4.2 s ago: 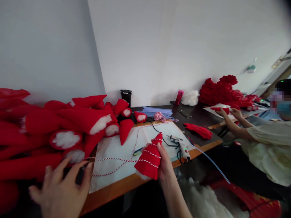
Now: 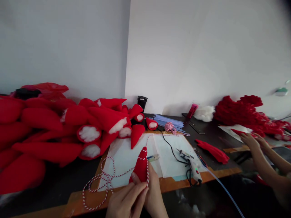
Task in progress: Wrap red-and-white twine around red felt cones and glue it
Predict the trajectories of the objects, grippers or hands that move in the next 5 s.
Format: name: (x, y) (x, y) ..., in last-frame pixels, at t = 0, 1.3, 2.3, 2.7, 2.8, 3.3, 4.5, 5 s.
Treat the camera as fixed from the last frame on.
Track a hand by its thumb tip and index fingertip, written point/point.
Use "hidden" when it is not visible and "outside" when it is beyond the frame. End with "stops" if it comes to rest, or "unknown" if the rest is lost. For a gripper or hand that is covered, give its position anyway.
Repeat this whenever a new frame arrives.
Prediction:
stuffed red felt cone: hidden (137, 169) (144, 183) (151, 166) (153, 160) (148, 171) (149, 161) (150, 166)
red-and-white twine: (108, 177) (102, 184) (129, 172) (109, 183) (114, 180) (120, 177) (128, 177) (142, 178)
left hand: (142, 191)/(148, 186) (137, 177)/(137, 176) (136, 157)/(133, 166) (142, 175)/(140, 185) (142, 184)/(141, 194) (137, 189)/(138, 195) (127, 179)/(125, 187) (145, 181)/(145, 187)

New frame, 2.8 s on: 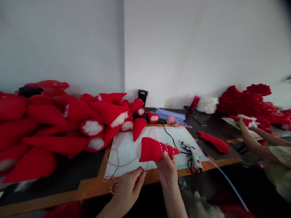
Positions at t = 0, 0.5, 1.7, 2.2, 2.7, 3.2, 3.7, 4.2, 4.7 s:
stuffed red felt cone: (155, 151) (150, 161) (151, 152) (152, 156) (164, 180) (170, 184) (174, 185) (176, 185) hidden
red-and-white twine: (118, 168) (123, 166) (131, 166) (143, 166) (148, 167) (151, 172) (154, 174) (156, 186) (130, 170)
left hand: (144, 172)/(144, 181) (139, 176)/(141, 181) (129, 168)/(128, 175) (146, 169)/(147, 174) (147, 166)/(147, 172) (154, 171)/(151, 179) (156, 175)/(158, 180) (161, 185)/(163, 183) (149, 175)/(153, 175)
right hand: (165, 151)/(166, 145) (153, 149)/(155, 146) (159, 142)/(157, 140) (161, 149)/(160, 144) (175, 158)/(168, 161) (178, 156)/(176, 162) (174, 152)/(176, 152) (180, 149)/(177, 148) unknown

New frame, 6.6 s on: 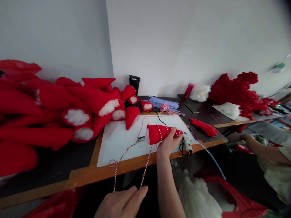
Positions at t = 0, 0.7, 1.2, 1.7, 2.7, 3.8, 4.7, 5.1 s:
stuffed red felt cone: (160, 134) (157, 151) (162, 158) (140, 150) (143, 144) (152, 156) (148, 138) (146, 149)
red-and-white twine: (145, 168) (145, 148) (149, 162) (131, 155) (139, 167) (133, 164) (144, 164) (134, 161)
left hand: (132, 197)/(143, 186) (141, 144)/(143, 146) (144, 166)/(153, 164) (130, 163)/(136, 157) (135, 185)/(141, 177) (127, 164)/(128, 174) (141, 175)/(144, 177) (129, 161)/(136, 156)
right hand: (176, 128)/(175, 130) (173, 137)/(170, 134) (162, 135)/(164, 133) unknown

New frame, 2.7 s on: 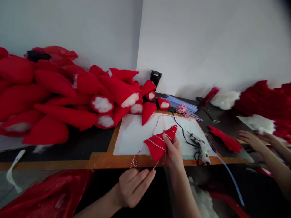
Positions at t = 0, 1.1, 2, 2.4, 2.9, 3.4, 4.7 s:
stuffed red felt cone: (159, 144) (170, 159) (166, 139) (161, 149) (156, 147) (156, 144) (155, 143)
red-and-white twine: (154, 166) (153, 163) (160, 164) (151, 159) (149, 148) (156, 148) (154, 148)
white hot glue gun: (203, 151) (203, 151) (203, 151) (203, 151) (203, 151) (203, 151) (197, 176)
left hand: (148, 183)/(155, 176) (148, 162)/(147, 172) (156, 175)/(158, 178) (146, 158)/(153, 154) (143, 153)/(150, 152) (152, 150)/(157, 147) (150, 153)/(155, 151)
right hand: (163, 134)/(163, 133) (175, 146)/(172, 137) (172, 130)/(180, 128) (161, 136)/(165, 133) (169, 144)/(170, 133) (164, 154)/(160, 150) (188, 184)/(188, 174)

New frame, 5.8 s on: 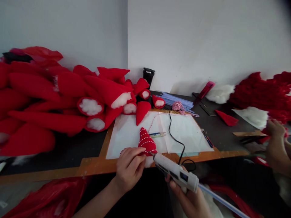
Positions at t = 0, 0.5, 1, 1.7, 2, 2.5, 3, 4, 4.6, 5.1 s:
red-and-white twine: (147, 151) (147, 150) (145, 143) (144, 141) (146, 144) (145, 143) (145, 144) (145, 144) (145, 143) (144, 149)
white hot glue gun: (176, 173) (182, 167) (170, 157) (169, 154) (166, 146) (164, 144) (162, 140) (158, 133) (155, 131) (182, 133)
left hand: (144, 156)/(146, 159) (142, 155)/(147, 153) (141, 156)/(147, 155) (142, 156)/(147, 155) (142, 157)/(147, 155) (142, 156)/(148, 154) (143, 155)/(149, 153) (142, 157)/(149, 154) (142, 156)/(149, 154) (137, 137)/(138, 130)
right hand: (171, 183)/(172, 173) (175, 175)/(173, 171) (165, 165)/(164, 155) (166, 164)/(164, 153) (165, 155)/(162, 152) (163, 152)/(164, 154) (161, 147)/(162, 151) (157, 139)/(159, 141) (155, 137)/(158, 139) (183, 138)/(181, 135)

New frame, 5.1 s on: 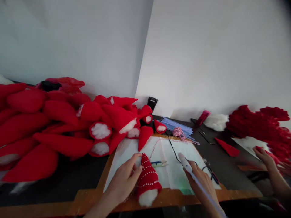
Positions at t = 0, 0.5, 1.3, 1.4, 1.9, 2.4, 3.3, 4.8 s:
stuffed red felt cone: (147, 179) (148, 179) (154, 194) (151, 194) (138, 179) (146, 169) (149, 162) (127, 168)
red-and-white twine: (147, 181) (148, 185) (154, 189) (151, 187) (137, 175) (146, 168) (145, 169) (129, 172)
white hot glue gun: (186, 164) (188, 165) (191, 170) stops
left hand: (140, 166)/(141, 158) (151, 162)/(145, 150) (149, 174)/(148, 156) (147, 171)/(144, 157) (129, 151)/(133, 146) (142, 150)/(142, 142) (133, 165)/(140, 156) (110, 181)/(126, 173)
right hand: (187, 170)/(185, 166) (187, 170)/(183, 163) (160, 153)/(157, 154) (159, 154)/(156, 154) (136, 201)/(144, 159) (142, 181)/(146, 162) (154, 170)/(151, 154) (131, 188)/(127, 182)

